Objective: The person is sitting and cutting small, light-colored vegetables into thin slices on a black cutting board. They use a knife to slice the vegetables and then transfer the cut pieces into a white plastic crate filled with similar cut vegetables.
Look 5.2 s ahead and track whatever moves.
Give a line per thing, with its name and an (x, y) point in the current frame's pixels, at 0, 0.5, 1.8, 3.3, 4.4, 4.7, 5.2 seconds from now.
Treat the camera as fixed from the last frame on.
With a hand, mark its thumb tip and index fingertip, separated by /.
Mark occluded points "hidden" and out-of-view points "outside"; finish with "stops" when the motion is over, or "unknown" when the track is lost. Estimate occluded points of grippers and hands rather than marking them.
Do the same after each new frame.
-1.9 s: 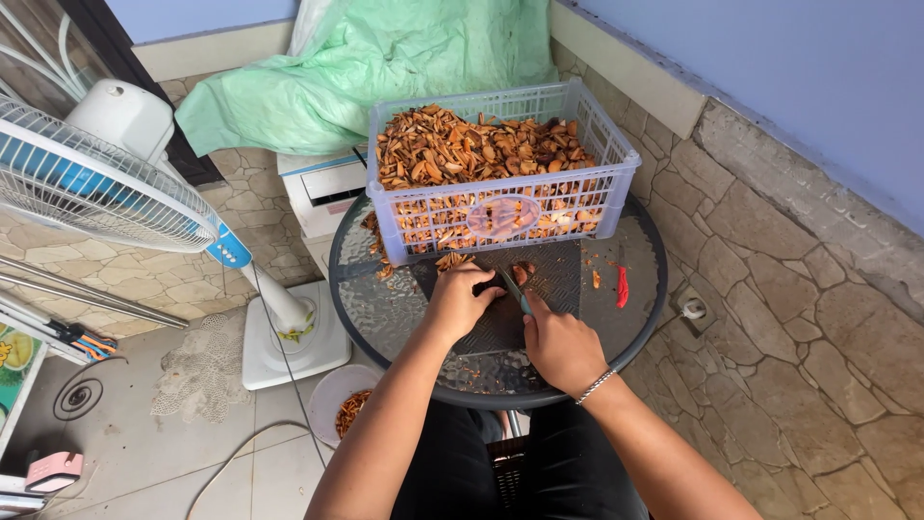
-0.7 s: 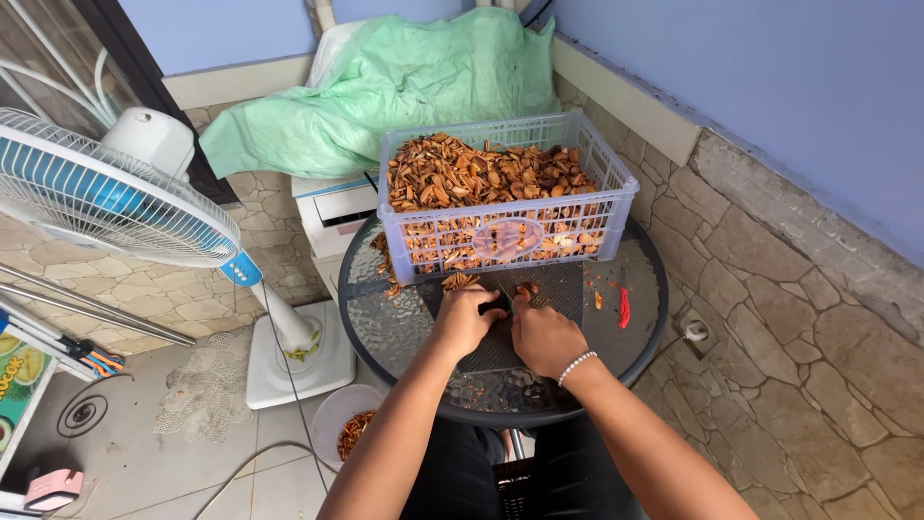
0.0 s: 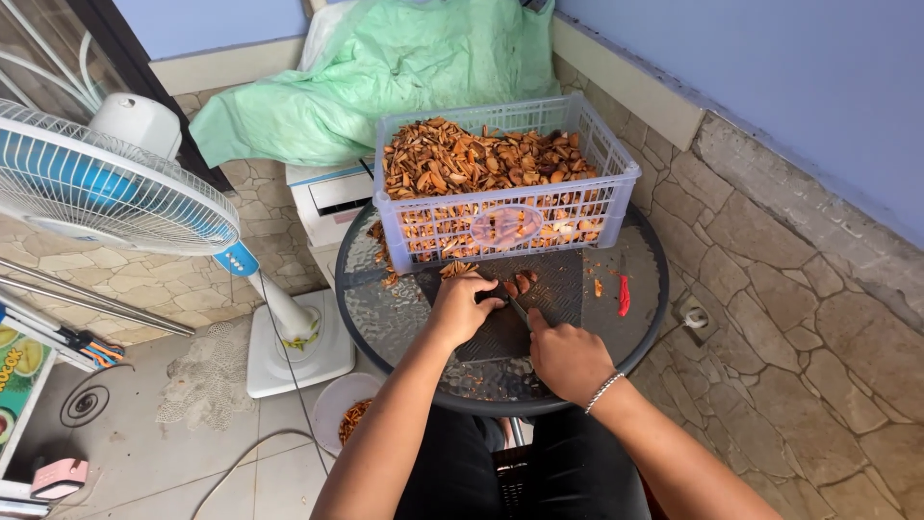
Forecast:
knife with teal handle: (523, 313) (522, 309) (507, 290) (515, 305) (499, 290) (501, 292) (515, 318)
right hand: (537, 336)/(535, 312) (533, 328)/(533, 303) (516, 313)/(516, 293) (529, 332)/(523, 306) (510, 312)/(504, 290) (515, 313)/(504, 293) (534, 345)/(524, 314)

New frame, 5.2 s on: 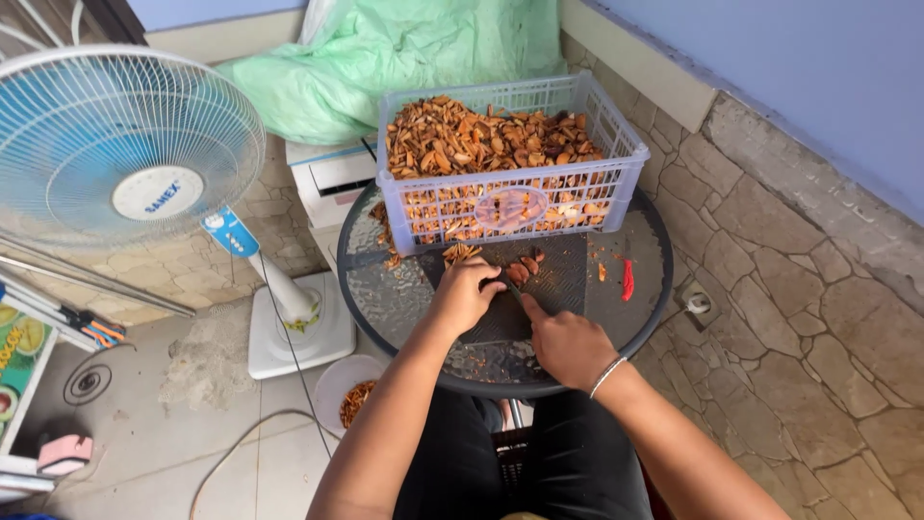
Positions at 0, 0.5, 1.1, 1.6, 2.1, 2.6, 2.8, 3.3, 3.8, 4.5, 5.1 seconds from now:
knife with teal handle: (520, 299) (527, 296) (524, 298) (515, 288) (504, 271) (510, 283) (511, 284) (524, 304) (529, 298) (519, 302) (508, 281)
right hand: (538, 326)/(528, 295) (536, 313)/(532, 281) (533, 318)/(530, 290) (527, 325)/(523, 292) (512, 297)/(508, 271) (527, 310)/(519, 283) (530, 316)/(523, 287) (539, 333)/(535, 302) (537, 318)/(543, 304) (525, 330)/(535, 306) (521, 306)/(525, 292)

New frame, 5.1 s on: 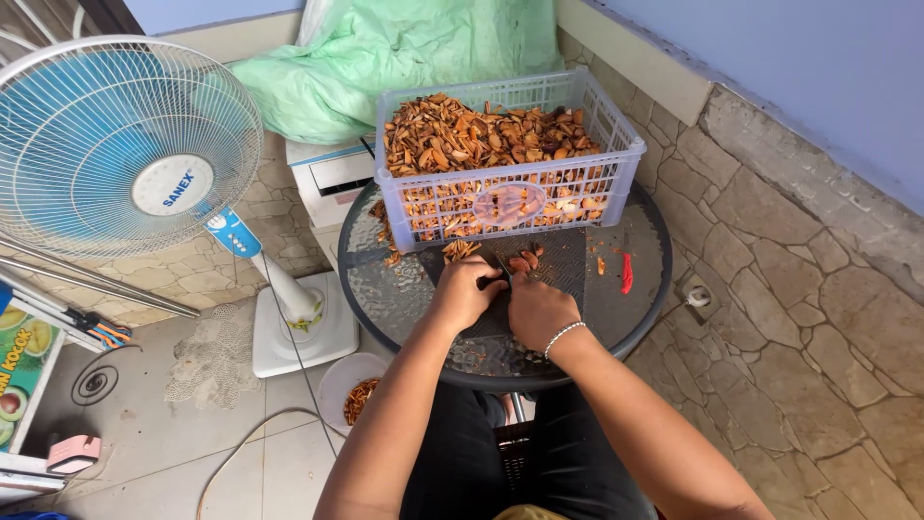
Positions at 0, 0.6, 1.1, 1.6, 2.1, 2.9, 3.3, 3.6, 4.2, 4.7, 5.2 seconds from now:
knife with teal handle: (508, 276) (530, 308) (529, 300) (523, 297) (518, 293) (507, 272) (511, 278) (516, 284) (520, 290) (525, 301) (529, 303)
right hand: (521, 301)/(526, 287) (537, 327)/(545, 307) (534, 322)/(545, 312) (527, 324)/(538, 305) (526, 318)/(535, 300) (520, 297)/(525, 277) (517, 297)/(525, 283) (521, 303)/(531, 288) (529, 306)/(537, 288) (534, 322)/(542, 302) (537, 319)/(548, 305)

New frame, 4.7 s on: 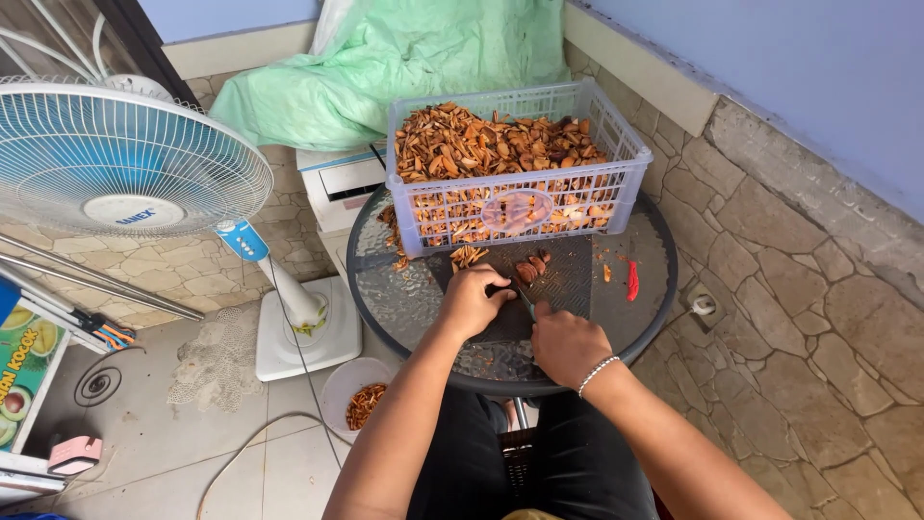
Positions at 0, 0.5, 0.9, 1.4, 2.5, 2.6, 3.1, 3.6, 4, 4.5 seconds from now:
knife with teal handle: (531, 308) (535, 309) (539, 291) (531, 299) (525, 296) (524, 292) (522, 292) (515, 278) (521, 289) (541, 312)
right hand: (539, 328)/(547, 309) (543, 326)/(554, 311) (543, 310)/(555, 293) (540, 318)/(550, 304) (534, 322)/(541, 308) (534, 320)/(541, 302) (533, 314)/(536, 288) (526, 301)/(529, 278) (527, 307)/(533, 288) (548, 327)/(556, 311)

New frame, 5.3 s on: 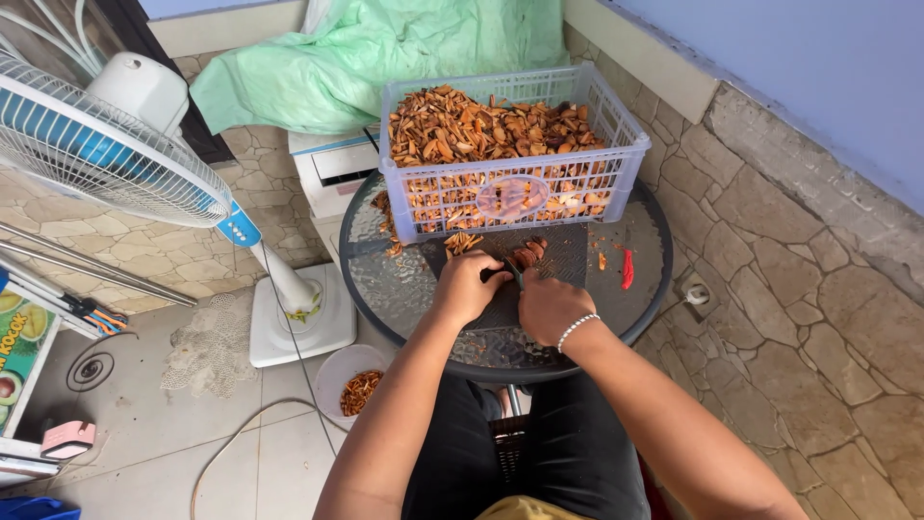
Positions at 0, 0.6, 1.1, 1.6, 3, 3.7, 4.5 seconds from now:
knife with teal handle: (518, 277) (528, 290) (536, 298) (527, 279) (520, 281) (517, 275) (514, 272)
right hand: (529, 303)/(539, 281) (542, 306)/(547, 288) (555, 323)/(554, 298) (539, 301)/(545, 281) (536, 313)/(539, 291) (537, 309)/(535, 277) (526, 295)/(531, 274)

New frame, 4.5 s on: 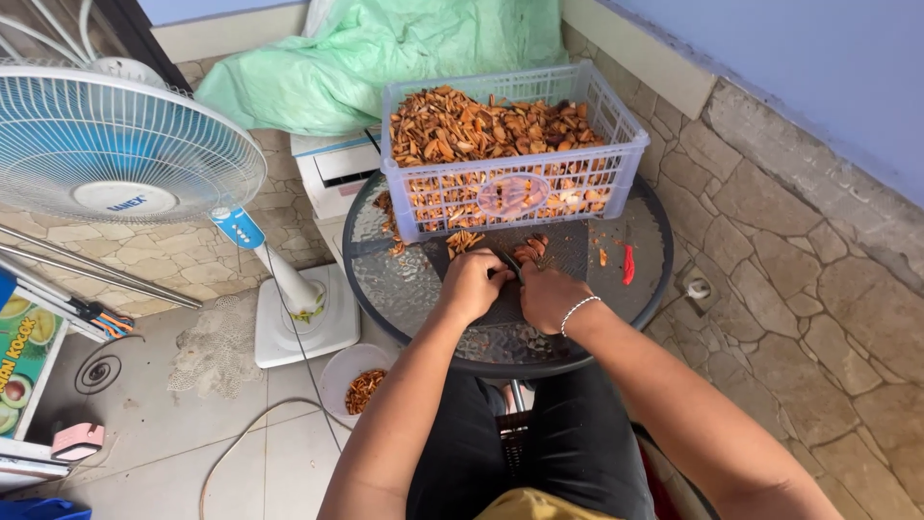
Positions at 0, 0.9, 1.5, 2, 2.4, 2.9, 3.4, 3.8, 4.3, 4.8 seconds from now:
knife with teal handle: (515, 267) (535, 292) (531, 290) (539, 280) (527, 280) (520, 265) (526, 276) stops
left hand: (508, 274)/(509, 271) (507, 271)/(507, 266) (509, 268)/(508, 253) (510, 265)/(511, 250) (508, 266)/(508, 251) (506, 267)/(506, 254) (500, 264)/(504, 259) stops
right hand: (528, 290)/(532, 269) (541, 310)/(552, 293) (536, 309)/(549, 290) (543, 295)/(556, 281) (533, 298)/(544, 285) (524, 281)/(534, 274) (535, 293)/(542, 277) (536, 296)/(543, 275) (536, 298)/(540, 271) (532, 301)/(541, 282)

